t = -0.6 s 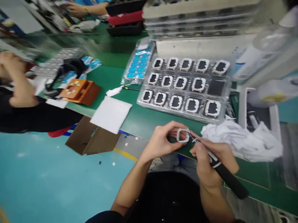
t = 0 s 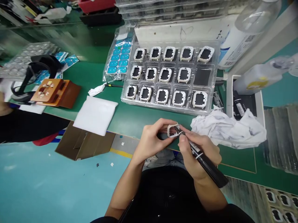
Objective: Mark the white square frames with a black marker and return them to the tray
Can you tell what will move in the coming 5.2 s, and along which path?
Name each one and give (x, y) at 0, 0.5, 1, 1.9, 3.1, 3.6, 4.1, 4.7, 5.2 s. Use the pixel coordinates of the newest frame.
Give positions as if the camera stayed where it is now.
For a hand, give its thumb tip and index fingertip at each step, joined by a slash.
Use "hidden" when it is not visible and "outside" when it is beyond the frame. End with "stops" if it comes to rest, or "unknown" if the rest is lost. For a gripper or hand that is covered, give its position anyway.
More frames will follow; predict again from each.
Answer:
black marker: (203, 160) (201, 161) (201, 162) (202, 160) (210, 162) (206, 162) (206, 160) (205, 162) (204, 161)
left hand: (176, 136)/(177, 125) (176, 136)/(177, 125) (176, 136)/(178, 125) (177, 136)/(178, 125) (184, 143)/(176, 125) (180, 138)/(177, 125) (179, 138)/(179, 126) (179, 136)/(178, 124) (178, 136)/(179, 125)

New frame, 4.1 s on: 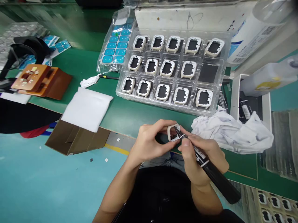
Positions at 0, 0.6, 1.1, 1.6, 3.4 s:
white square frame: (174, 133) (173, 131) (174, 132) (173, 132) (208, 63)
black marker: (209, 167) (209, 170) (206, 169) (205, 167) (226, 178)
left hand: (179, 140)/(179, 126) (178, 138)/(179, 125) (177, 137)/(179, 126) (178, 138)/(179, 125) (212, 77)/(216, 53)
right hand: (181, 139)/(184, 139) (181, 140)/(184, 139) (180, 139)/(185, 136) (180, 137)/(182, 137) (213, 153)/(218, 156)

